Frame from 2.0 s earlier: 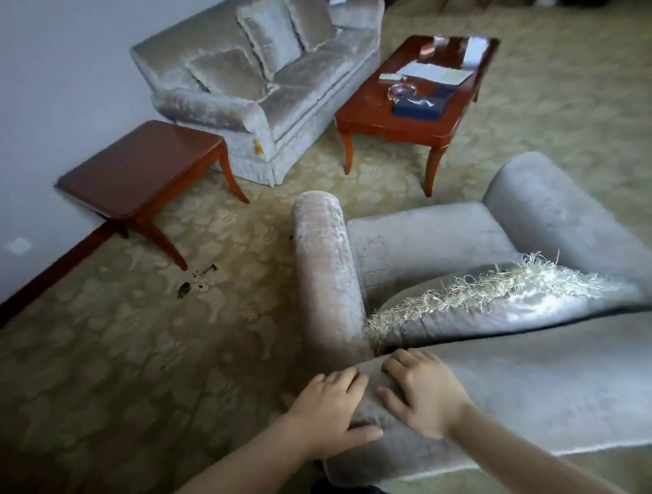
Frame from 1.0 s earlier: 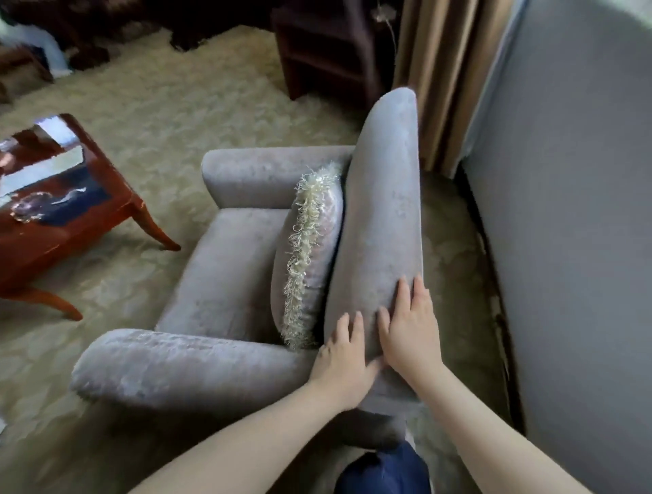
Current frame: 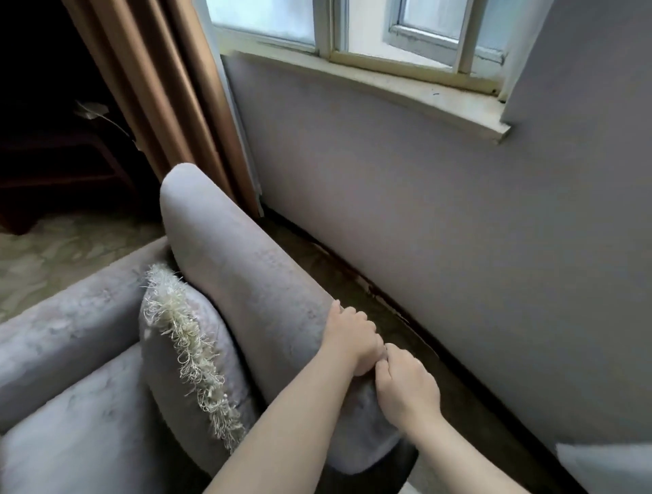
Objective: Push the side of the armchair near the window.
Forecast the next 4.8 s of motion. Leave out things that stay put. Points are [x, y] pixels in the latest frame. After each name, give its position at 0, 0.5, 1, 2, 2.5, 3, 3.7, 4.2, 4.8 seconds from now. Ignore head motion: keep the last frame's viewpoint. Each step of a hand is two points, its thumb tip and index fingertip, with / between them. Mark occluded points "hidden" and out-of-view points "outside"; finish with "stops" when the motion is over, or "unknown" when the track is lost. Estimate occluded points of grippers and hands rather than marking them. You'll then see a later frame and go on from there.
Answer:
gray velvet armchair: [188, 367] [214, 395] [193, 438] [215, 439] outside outside outside outside outside
left hand: [379, 330]/[365, 330] [379, 328]/[369, 332] [393, 406]/[379, 398] [390, 404]/[378, 421] outside outside outside outside outside
right hand: [383, 354]/[378, 362] [394, 343]/[396, 353] [412, 428]/[417, 433] [412, 434]/[418, 440] outside outside outside outside outside

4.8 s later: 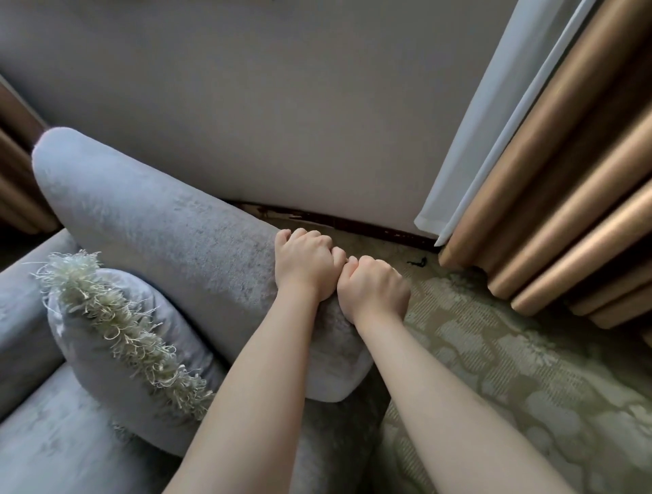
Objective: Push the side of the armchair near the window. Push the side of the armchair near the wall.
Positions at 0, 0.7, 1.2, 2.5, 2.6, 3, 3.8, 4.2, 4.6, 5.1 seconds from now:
gray velvet armchair: [163, 341] [179, 348] [185, 345] [181, 359] [180, 361] [172, 372] [154, 406] [149, 459] stops
left hand: [333, 245]/[326, 261] [349, 299]/[340, 293] [356, 298]/[344, 313] [379, 345]/[363, 350] [378, 346]/[363, 350] [371, 378]/[356, 363] [396, 437]/[371, 424] [300, 306]/[206, 288] [268, 305]/[193, 314] [252, 306]/[181, 319]
right hand: [354, 256]/[361, 270] [373, 311]/[379, 324] [382, 312]/[384, 338] [405, 361]/[408, 375] [403, 360]/[408, 373] [400, 397]/[411, 398] [419, 456]/[427, 470] [409, 453]/[416, 442] [334, 342]/[332, 324] [236, 263]/[228, 252]

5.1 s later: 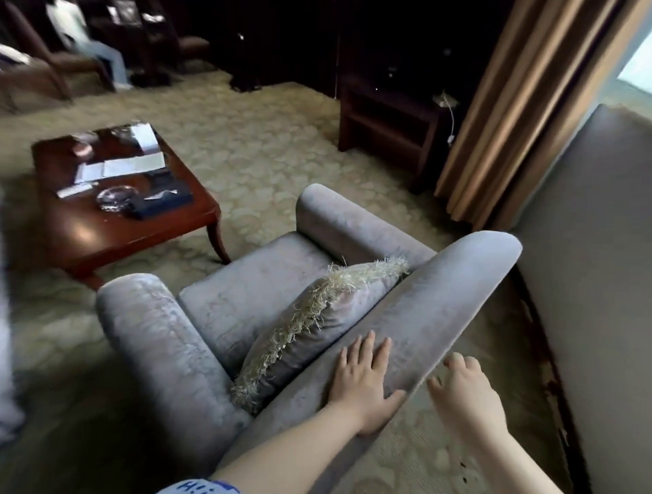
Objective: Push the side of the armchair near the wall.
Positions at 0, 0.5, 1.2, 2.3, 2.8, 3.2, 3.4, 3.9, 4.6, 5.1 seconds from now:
gray velvet armchair: [301, 331] [301, 331] [301, 331] [301, 331] [301, 331] [301, 331] [301, 331] [301, 331] [337, 326] [335, 326]
left hand: [402, 389]/[385, 336] [412, 340]/[375, 345] [411, 342]/[375, 350] outside outside outside/[256, 462] outside/[251, 475] outside outside outside
right hand: [432, 370]/[443, 362] [489, 328]/[485, 312] [412, 310]/[401, 304] outside/[241, 493] [232, 490]/[234, 486] [274, 455]/[307, 423] [273, 476]/[334, 480] outside outside outside

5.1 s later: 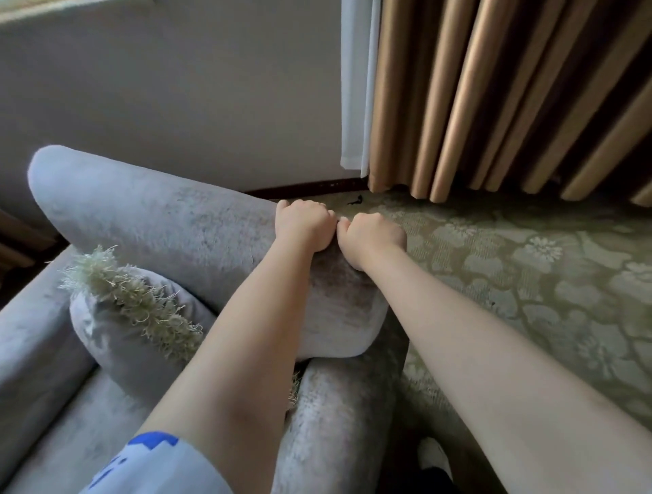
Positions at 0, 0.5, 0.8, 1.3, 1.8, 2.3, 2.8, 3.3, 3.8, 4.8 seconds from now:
gray velvet armchair: [178, 336] [184, 331] [182, 329] [187, 342] [188, 346] [181, 354] [184, 346] [182, 348] [182, 351] [205, 413]
left hand: [328, 209]/[317, 221] [337, 214]/[331, 235] [339, 217]/[332, 234] [351, 238]/[341, 250] [352, 228]/[344, 248] [357, 243]/[345, 258] [360, 234]/[353, 254] [363, 234]/[354, 256] [368, 249]/[357, 261] [290, 210]/[225, 217]
right hand: [346, 213]/[360, 225] [360, 221]/[372, 241] [356, 224]/[370, 238] [365, 243]/[382, 255] [371, 240]/[385, 255] [377, 254]/[392, 265] [381, 248]/[394, 262] [383, 246]/[396, 260] [385, 256]/[401, 266] [388, 187]/[402, 187]

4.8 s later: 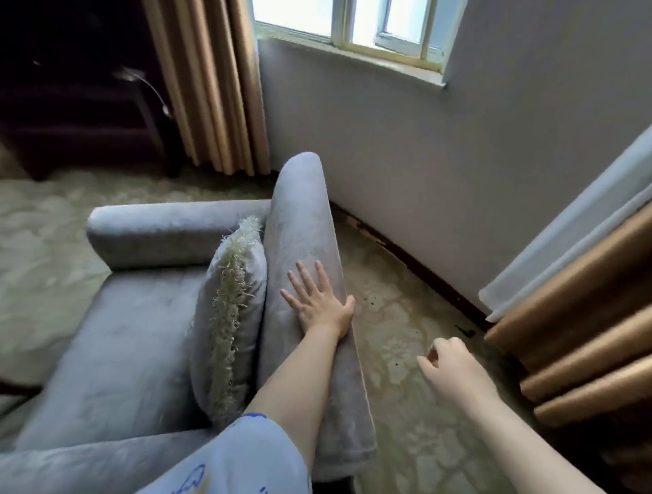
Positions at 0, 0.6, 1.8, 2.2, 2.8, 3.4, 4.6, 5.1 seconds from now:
gray velvet armchair: [209, 331] [209, 331] [209, 331] [209, 331] [209, 331] [209, 331] [231, 321] [236, 322]
left hand: [351, 293]/[312, 261] [346, 298]/[318, 265] [292, 176]/[283, 193] [287, 176]/[277, 191] [295, 188]/[312, 202] [298, 176]/[325, 193] [311, 157]/[310, 166] [312, 157]/[309, 165]
right hand: [420, 351]/[431, 363] [349, 236]/[357, 238] [298, 143]/[293, 141] [254, 140]/[245, 140] [248, 140]/[240, 144] [281, 179]/[276, 188] [315, 163]/[316, 176] [315, 162]/[313, 174]

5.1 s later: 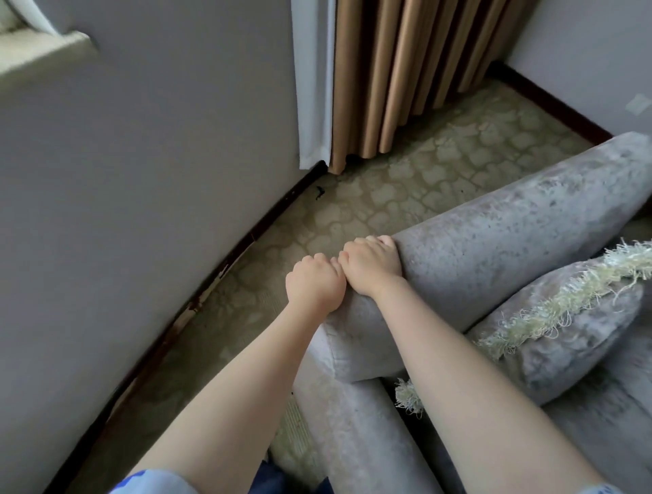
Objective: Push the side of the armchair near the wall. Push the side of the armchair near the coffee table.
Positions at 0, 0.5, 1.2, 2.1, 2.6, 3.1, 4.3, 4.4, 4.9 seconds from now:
gray velvet armchair: [514, 341] [505, 380] [505, 380] [505, 380] [505, 380] [505, 380] [505, 380] [505, 380] [520, 373]
left hand: [330, 256]/[322, 272] [338, 235]/[329, 232] [393, 159]/[424, 131] [551, 148]/[591, 147] [630, 143]/outside outside outside outside outside
right hand: [344, 247]/[349, 258] [365, 225]/[399, 202] [413, 219]/[468, 216] [506, 185]/[536, 215] [628, 160]/[639, 186] outside outside outside outside

